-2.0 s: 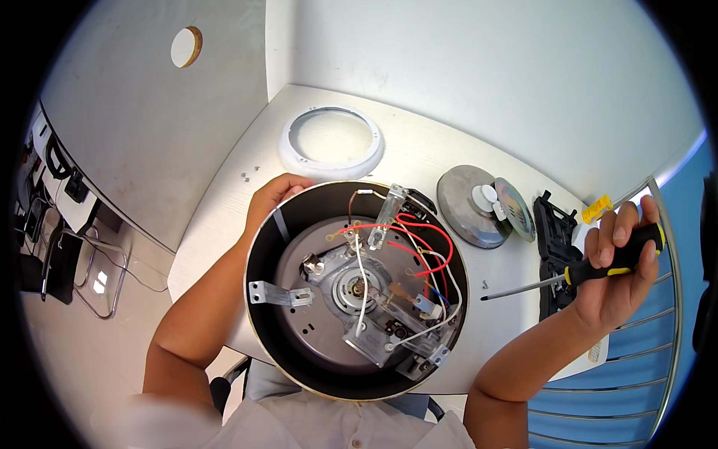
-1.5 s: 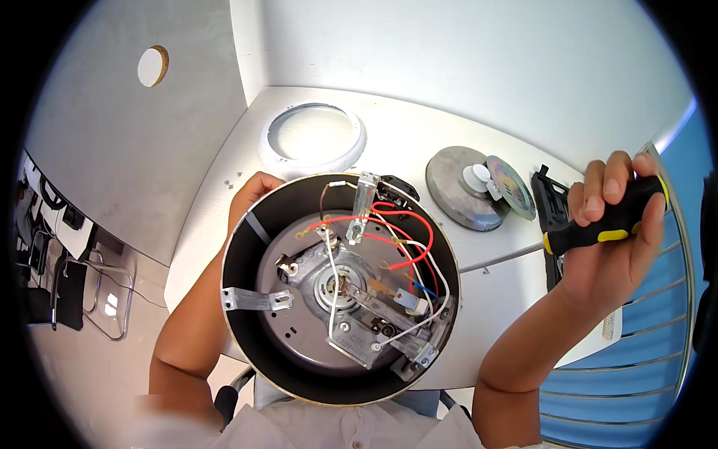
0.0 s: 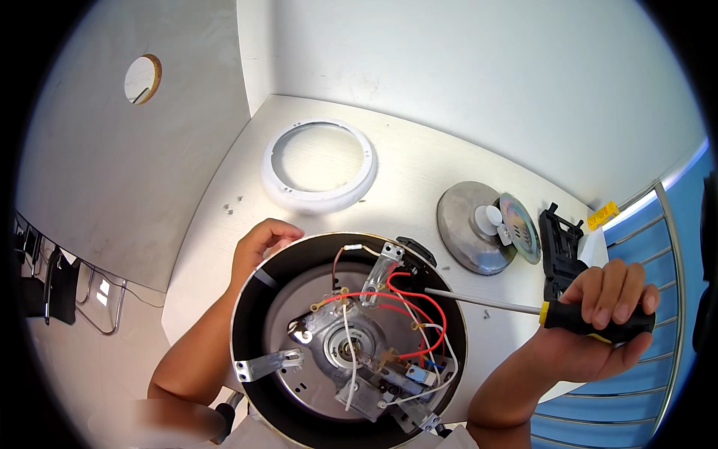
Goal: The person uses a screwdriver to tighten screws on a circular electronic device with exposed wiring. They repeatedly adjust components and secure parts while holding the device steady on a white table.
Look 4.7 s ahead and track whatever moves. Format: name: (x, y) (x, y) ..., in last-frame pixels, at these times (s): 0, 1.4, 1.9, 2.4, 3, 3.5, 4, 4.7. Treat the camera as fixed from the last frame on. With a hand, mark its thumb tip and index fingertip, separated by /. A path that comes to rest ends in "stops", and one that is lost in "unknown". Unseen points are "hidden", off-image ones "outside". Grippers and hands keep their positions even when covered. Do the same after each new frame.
black and yellow screwdriver: (556, 315) (594, 334) (540, 280) (518, 254) (511, 249) stops
round cooker body with exposed wiring: (348, 342) (351, 333) (348, 320) (347, 336) (351, 346) (344, 353) (347, 323) (359, 319)
left hand: (292, 238)/(297, 237) (290, 228)/(295, 228) (288, 222)/(292, 223) (229, 256)/(310, 229) (255, 324)/(307, 223) (251, 315)/(313, 223) (243, 203)/(281, 208) (281, 206)/(284, 187)
right hand: (649, 343)/(644, 308) (657, 390)/(668, 352) (588, 229)/(592, 206) (537, 203)/(544, 198) (534, 205)/(541, 197) (538, 202)/(546, 195) (537, 202)/(545, 195) (543, 198)/(550, 192)

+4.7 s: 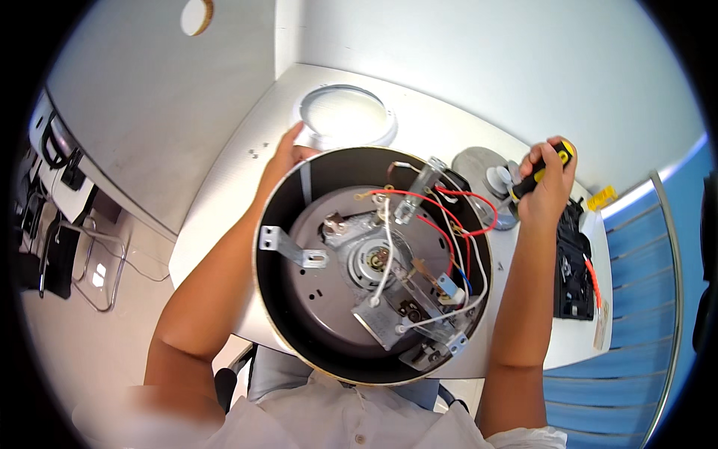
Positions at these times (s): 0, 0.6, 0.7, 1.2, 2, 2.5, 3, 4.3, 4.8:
black and yellow screwdriver: (523, 189) (521, 186) (521, 187) (526, 184) (554, 229) (525, 213) (585, 227) (619, 257) (623, 274)
round cooker body with exposed wiring: (372, 265) (362, 263) (364, 264) (327, 261) (315, 259) (324, 262) (330, 259) (376, 261) (376, 261)
small dark screw: (468, 254) (468, 254) (468, 254) (468, 254) (468, 254) (469, 255) (480, 226) (405, 197) (402, 217)
left hand: (306, 146)/(308, 133) (316, 160)/(331, 154) (317, 160)/(331, 154) (308, 155)/(321, 151) (287, 157)/(299, 153) (296, 154)/(309, 151) (291, 145)/(300, 141) (416, 213)/(415, 197) (407, 234)/(418, 215)
right hand: (545, 143)/(551, 140) (540, 144)/(546, 140) (541, 144)/(546, 139) (553, 140)/(557, 140) (577, 191)/(583, 188) (529, 165)/(537, 166) (636, 214)/(634, 203) (686, 296)/(692, 264) (690, 317)/(699, 271)

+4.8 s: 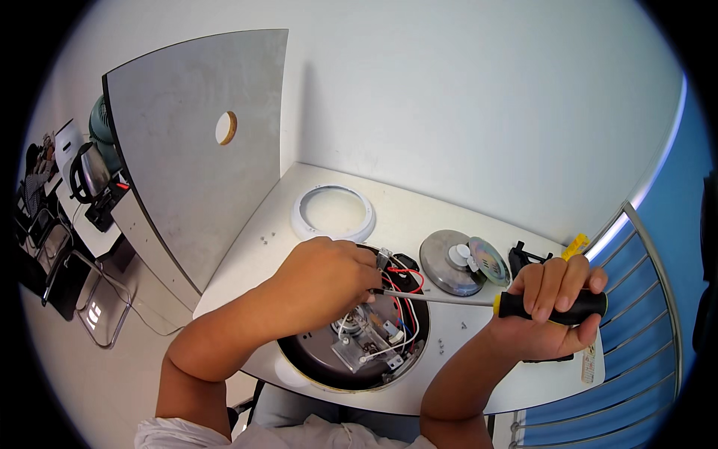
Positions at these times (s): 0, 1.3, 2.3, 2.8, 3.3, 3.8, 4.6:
black and yellow screwdriver: (509, 305) (349, 266) (319, 272) (318, 273) (320, 275) (315, 274) (308, 271)
round cooker body with exposed wiring: (353, 322) (353, 322) (344, 318) (342, 318) (338, 318) (334, 317) (323, 315)
small dark screw: (374, 291) (318, 308) (315, 311) stops
left hand: (364, 297)/(370, 286) (271, 255)/(317, 242) (285, 304)/(297, 296) (287, 307)/(300, 297) (286, 304)/(298, 297) (286, 305)/(298, 296) (282, 310)/(299, 297)
right hand: (603, 321)/(599, 283) (454, 204)/(393, 178) (410, 216)/(346, 189) (412, 221)/(346, 191) (412, 228)/(346, 192) unknown

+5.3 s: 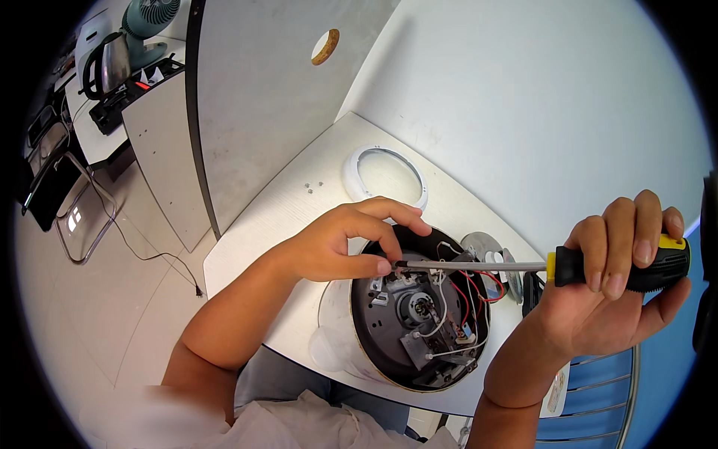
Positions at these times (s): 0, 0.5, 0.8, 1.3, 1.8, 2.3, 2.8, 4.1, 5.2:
black and yellow screwdriver: (568, 267) (573, 270) (560, 278) (556, 283) (477, 267) (471, 265) (467, 264) (474, 269) (473, 255)
small dark screw: (398, 264) (394, 259) (394, 258) (433, 288) (387, 294) (385, 291) (383, 291) hidden hidden
left hand: (390, 271)/(388, 268) (394, 259)/(387, 263) (394, 260)/(389, 265) (397, 262)/(396, 260) (385, 292)/(383, 280) (384, 289)/(385, 280) (384, 288)/(384, 279) (384, 296)/(386, 283) unknown
right hand: (685, 290)/(672, 226) (689, 300)/(676, 242) (677, 327)/(672, 265) (678, 287)/(658, 233) (618, 227)/(566, 182) (613, 228)/(559, 185) (608, 228)/(554, 185) (571, 234)/(551, 179) (591, 234)/(550, 154)

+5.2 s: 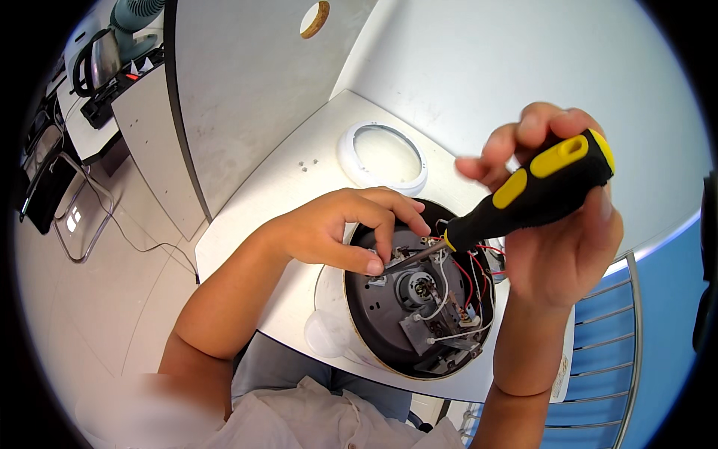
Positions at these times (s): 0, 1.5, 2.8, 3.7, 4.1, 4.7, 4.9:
black and yellow screwdriver: (477, 224) (491, 227) (487, 235) (523, 215) (463, 229) (471, 228) (462, 234)
round cooker body with exposed wiring: hidden (441, 306) (418, 298) (405, 296) stops
right hand: (613, 200)/(560, 108) (545, 126)/(537, 121) (537, 179)/(542, 125) (583, 195)/(542, 130) (583, 143)/(517, 99) (558, 135)/(540, 105) (614, 155)/(530, 89)

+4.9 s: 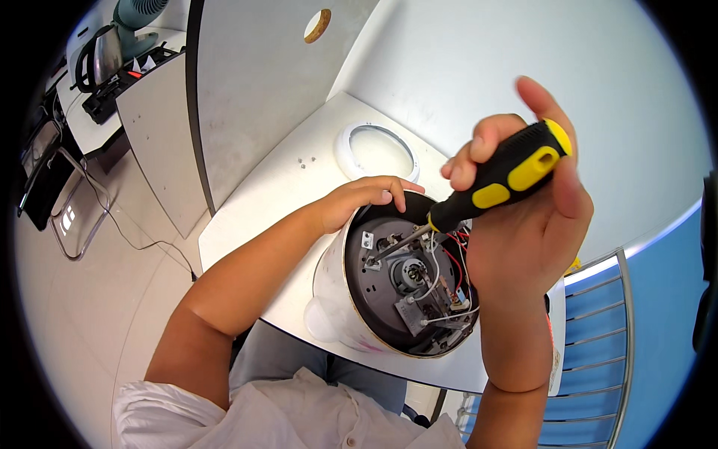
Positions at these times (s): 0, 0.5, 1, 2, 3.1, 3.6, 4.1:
black and yellow screwdriver: (451, 211) (455, 210) (460, 208) (455, 207) (456, 197) (464, 194) (476, 227)
right hand: (577, 141)/(508, 92) (537, 136)/(524, 107) (550, 151)/(526, 118) (508, 206)/(508, 125) (509, 158)/(502, 95) (488, 141)/(500, 117) (562, 199)/(530, 92)

